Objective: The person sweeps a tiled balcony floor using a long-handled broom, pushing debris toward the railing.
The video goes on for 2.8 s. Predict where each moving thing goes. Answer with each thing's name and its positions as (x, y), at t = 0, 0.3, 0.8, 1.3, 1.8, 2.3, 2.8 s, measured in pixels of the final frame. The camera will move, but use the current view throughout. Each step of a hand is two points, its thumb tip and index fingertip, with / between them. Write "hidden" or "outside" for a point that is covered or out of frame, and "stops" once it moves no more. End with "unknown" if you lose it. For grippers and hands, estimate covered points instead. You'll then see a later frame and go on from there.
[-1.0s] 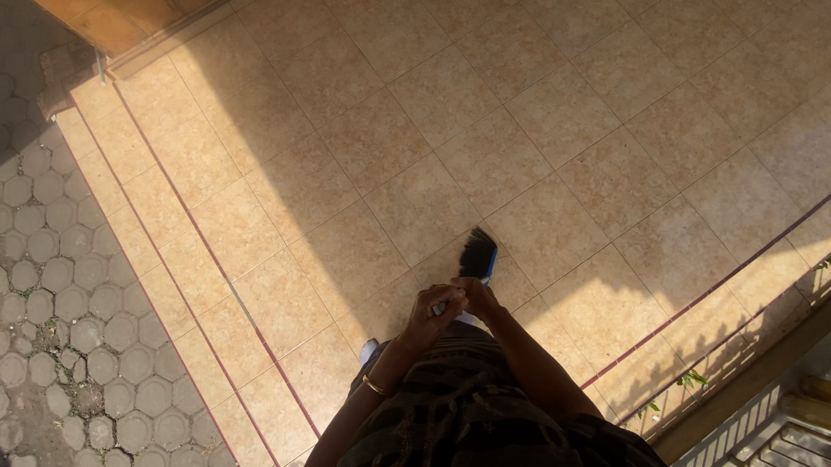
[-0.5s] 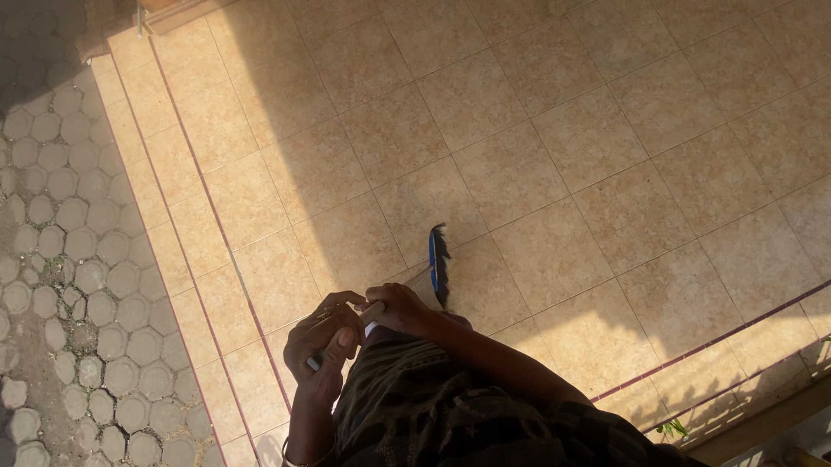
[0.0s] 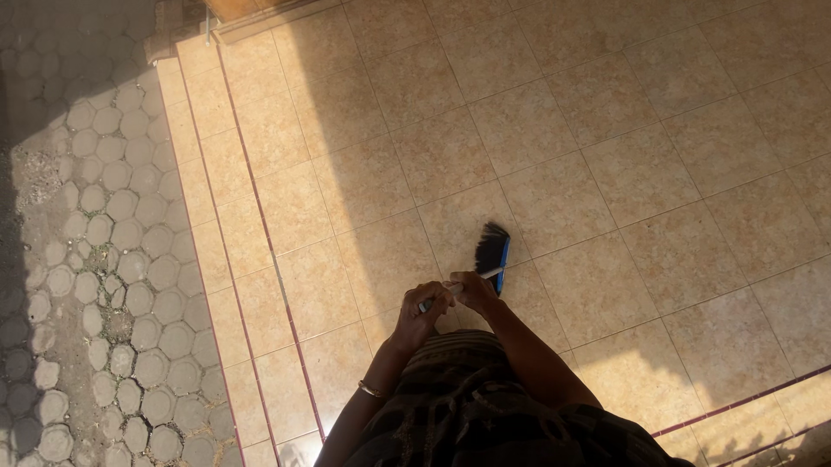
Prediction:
long-handled broom with blue head and black bristles: (486, 274) (454, 244) (369, 216) (459, 116) (429, 102) (429, 20) (376, 22)
left hand: (447, 296)/(447, 307) (342, 267)/(350, 298) (397, 234)/(386, 243) (364, 106)/(377, 137) (451, 112)/(445, 115) outside/(346, 7) (372, 5)/(358, 12)
right hand: (451, 293)/(457, 294) (391, 268)/(412, 275) (373, 249)/(369, 249) (395, 171)/(419, 171) (414, 152)/(433, 153) (379, 90)/(395, 87) (372, 83)/(383, 83)

